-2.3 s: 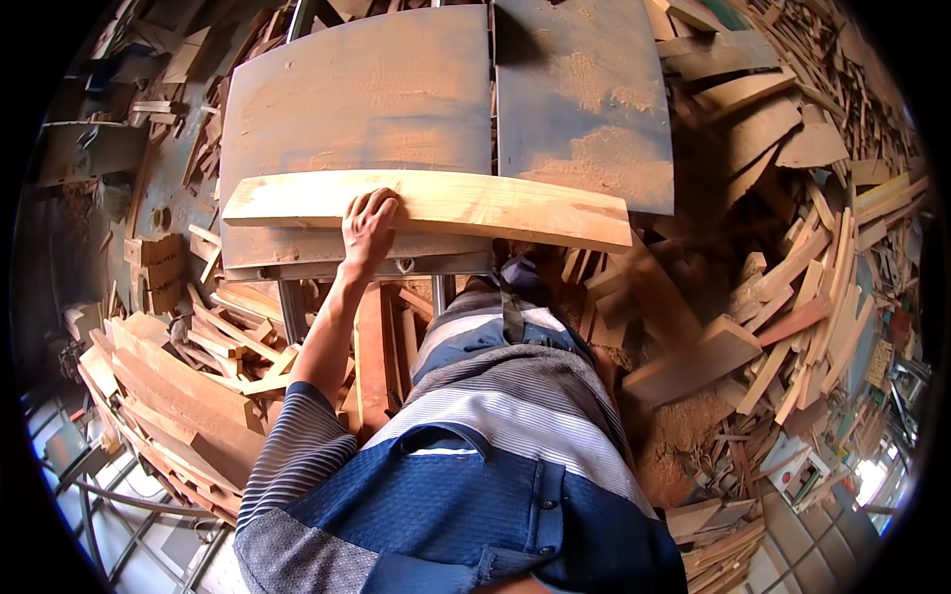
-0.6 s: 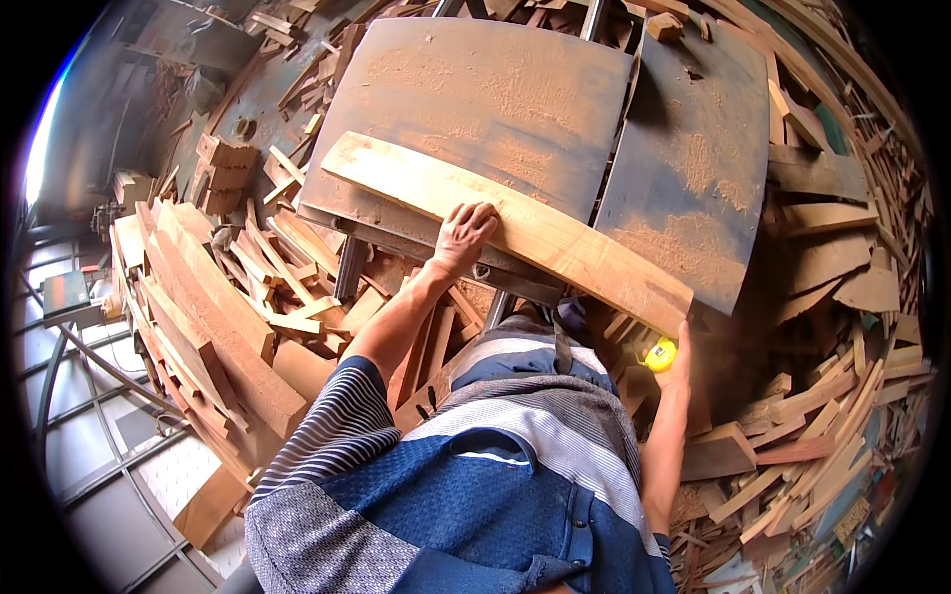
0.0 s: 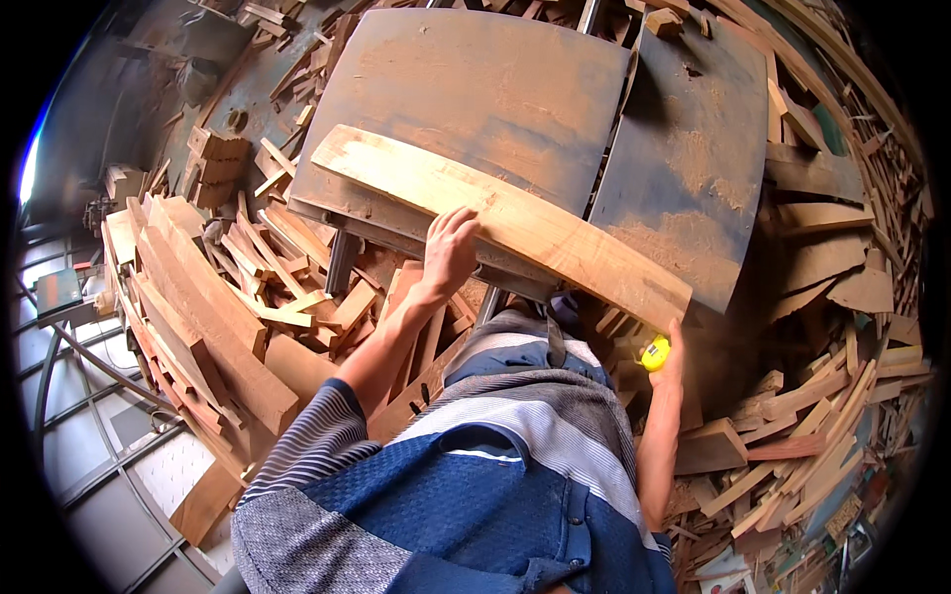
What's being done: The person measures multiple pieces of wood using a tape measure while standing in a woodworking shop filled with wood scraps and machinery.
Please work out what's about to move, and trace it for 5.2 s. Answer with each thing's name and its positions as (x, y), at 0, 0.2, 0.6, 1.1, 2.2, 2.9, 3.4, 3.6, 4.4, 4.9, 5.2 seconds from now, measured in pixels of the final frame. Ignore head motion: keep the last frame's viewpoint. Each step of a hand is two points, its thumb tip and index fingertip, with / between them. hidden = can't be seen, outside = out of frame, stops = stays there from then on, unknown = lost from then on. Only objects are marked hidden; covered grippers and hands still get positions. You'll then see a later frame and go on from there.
long pale wooden plank: (502, 218) (509, 221) (521, 232) (536, 257) (444, 339) (510, 198) (493, 324) (472, 345) (331, 417) (319, 433) (313, 448)
yellow tape measure: (655, 353) (661, 358) (665, 380) (674, 441) (742, 401) (782, 390) (766, 268) (723, 265) (441, 418) (431, 419) (501, 341)
left hand: (466, 237)/(477, 225) (460, 246)/(449, 236) (404, 197)/(433, 190) (395, 184)/(431, 167) (348, 194)/(369, 189) (377, 188)/(424, 149) (409, 375)/(419, 318) (402, 399)/(412, 354) (313, 428)/(322, 421) (363, 431)/(377, 426) (342, 458)/(351, 453)
right hand: (675, 318)/(661, 321) (684, 324)/(670, 326) (688, 351)/(678, 352) (684, 422)/(700, 400) (609, 548)/(705, 463) (785, 374)/(811, 357) (754, 255)/(747, 206) (704, 233)/(693, 228) (403, 409)/(417, 410) (403, 421)/(415, 424) (470, 340)/(480, 347)

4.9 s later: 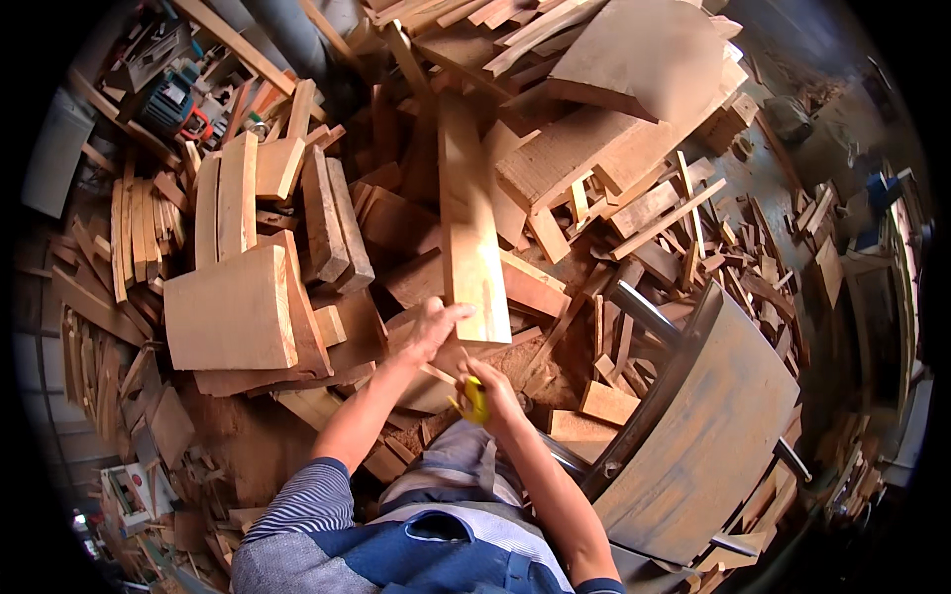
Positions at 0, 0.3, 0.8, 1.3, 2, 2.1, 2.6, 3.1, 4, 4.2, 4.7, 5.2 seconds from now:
long pale wooden plank: (470, 223) (431, 175) hidden hidden hidden hidden hidden hidden hidden hidden hidden hidden
yellow tape measure: (473, 399) (539, 481) (483, 534) (431, 515) (375, 487) (369, 489) hidden hidden hidden hidden hidden hidden
left hand: (471, 305)/(464, 310) (410, 217)/(411, 227) (530, 423)/(540, 414) (573, 470)/(582, 472) (485, 546)/(492, 545) (476, 552)/(482, 552) (481, 557)/(486, 557) (482, 558)/(483, 558) (482, 549)/(482, 549) (472, 552)/(471, 552) stops
right hand: (473, 362)/(462, 369) (544, 450)/(532, 454) (507, 521)/(497, 519) (381, 488)/(378, 480) (390, 502)/(385, 492) (387, 506)/(374, 493) (398, 452)/(393, 444) (413, 490)/(404, 478) (406, 464)/(403, 453) (404, 459)/(400, 449) (404, 456)/(410, 457) (396, 464)/(402, 463)

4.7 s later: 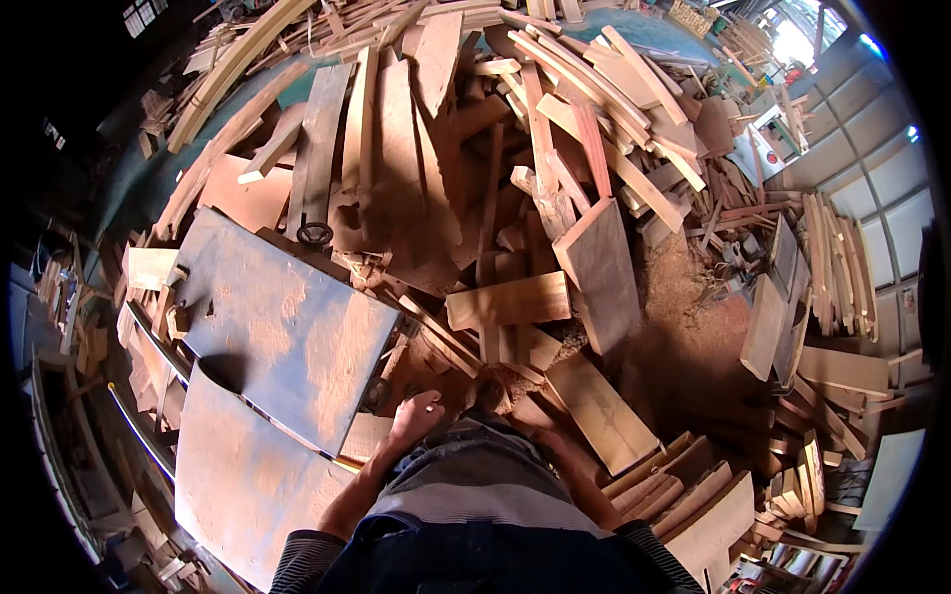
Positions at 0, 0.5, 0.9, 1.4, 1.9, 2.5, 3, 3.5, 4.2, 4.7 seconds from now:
left hand: (441, 406)/(438, 393) (444, 406)/(440, 392) (441, 410)/(437, 395) (440, 410)/(437, 396) (439, 407)/(437, 398) (426, 378)/(420, 364) (590, 499)/(600, 503) (601, 522)/(576, 510) (593, 518)/(591, 511) (531, 398)/(528, 393)
right hand: (525, 440)/(518, 432) (533, 448)/(526, 441) (526, 443)/(525, 445) (524, 445)/(525, 446) (523, 441)/(524, 439) (527, 438)/(528, 433) (544, 434)/(544, 427) (552, 442)/(552, 433) (556, 439)/(556, 425) (543, 411)/(538, 386)

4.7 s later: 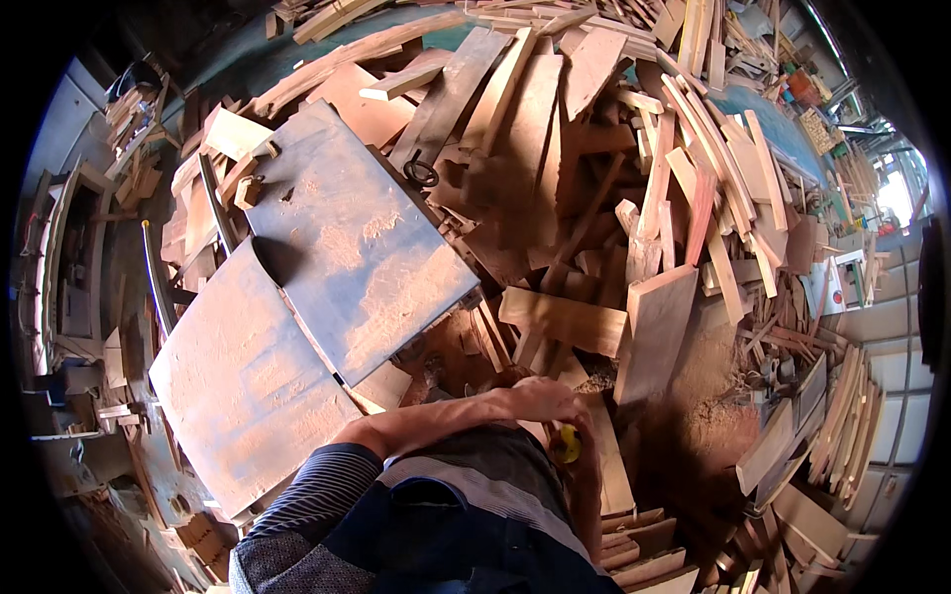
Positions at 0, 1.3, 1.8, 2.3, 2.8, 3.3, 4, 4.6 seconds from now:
yellow tape measure: (566, 443) (518, 434) (588, 446) (562, 248) (514, 144) (482, 183) (470, 215) (502, 191)
left hand: (568, 415)/(565, 409) (387, 166)/(404, 178) (451, 233)/(444, 232) (432, 201)/(427, 201) (422, 205)/(419, 206) stops
right hand: (572, 431)/(575, 407) (571, 500)/(566, 499) (601, 418)/(590, 421) (564, 223)/(562, 227) (519, 128)/(517, 133) (489, 166)/(487, 170) (478, 200)/(476, 203) (507, 173)/(507, 176)

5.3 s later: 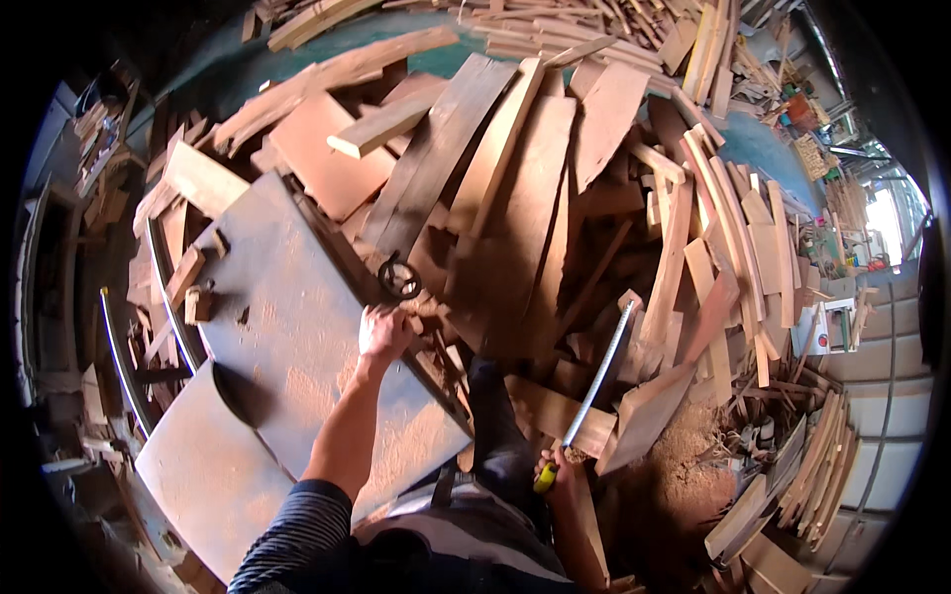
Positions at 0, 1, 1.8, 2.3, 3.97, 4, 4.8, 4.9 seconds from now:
yellow tape measure: (545, 477) (541, 473) (532, 411) (502, 344) (476, 327) (472, 327) (607, 390) (606, 428)
wide reddish rough-edged board: (528, 200) (528, 200) (528, 200) (515, 215) (526, 219) (517, 217) (575, 241) (573, 264)
left hand: (406, 318)/(405, 318) (402, 319)/(400, 318) (398, 323)/(395, 324) (394, 329)/(393, 328) (397, 329)/(397, 328) (396, 330)/(396, 329) (419, 315)/(413, 312) (474, 309)/(465, 312)
right hand: (561, 446)/(543, 453) (547, 444)/(538, 454) (528, 378)/(525, 381) (509, 321)/(511, 330) (485, 307)/(479, 309) (484, 305)/(478, 307) (605, 353)/(605, 361) (602, 392)/(606, 387)

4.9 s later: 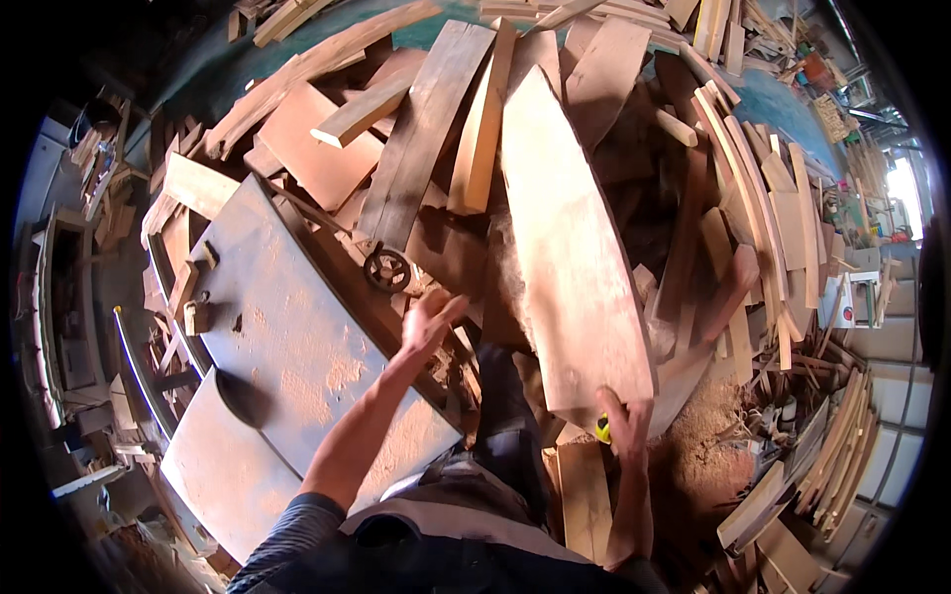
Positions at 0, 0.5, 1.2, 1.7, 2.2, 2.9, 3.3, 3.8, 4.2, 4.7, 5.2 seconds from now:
yellow tape measure: (605, 431) (615, 477) (624, 532) (633, 511) (599, 459) (525, 334) (578, 452) (551, 393) (542, 373) (550, 370) (619, 480)
wide reddish rough-edged board: (572, 245) (536, 283) (549, 346) (510, 320) (429, 275) (242, 141) stops
long thin tapered board: (538, 62) (538, 62) (538, 62) (538, 62) (538, 62) (538, 62) (538, 62) (538, 62) (533, 188) (528, 191) (580, 280)
left hand: (462, 301)/(456, 303) (570, 263)/(543, 261) (517, 352)/(521, 329) (480, 370)/(498, 323) (462, 335)/(454, 305) (421, 314)/(406, 287) (421, 313)/(424, 302) (399, 325)/(395, 329) (398, 331)/(396, 328) (399, 326)/(397, 325) (478, 296)/(470, 300)
right hand: (602, 391)/(608, 384) (541, 456)/(555, 445) (654, 491)/(671, 480) (655, 471)/(661, 446) (599, 419)/(595, 436) (495, 282)/(494, 279) (573, 421)/(570, 429) (548, 358)/(546, 365) (534, 343)/(538, 343) (543, 333)/(543, 332) (614, 446)/(622, 449)

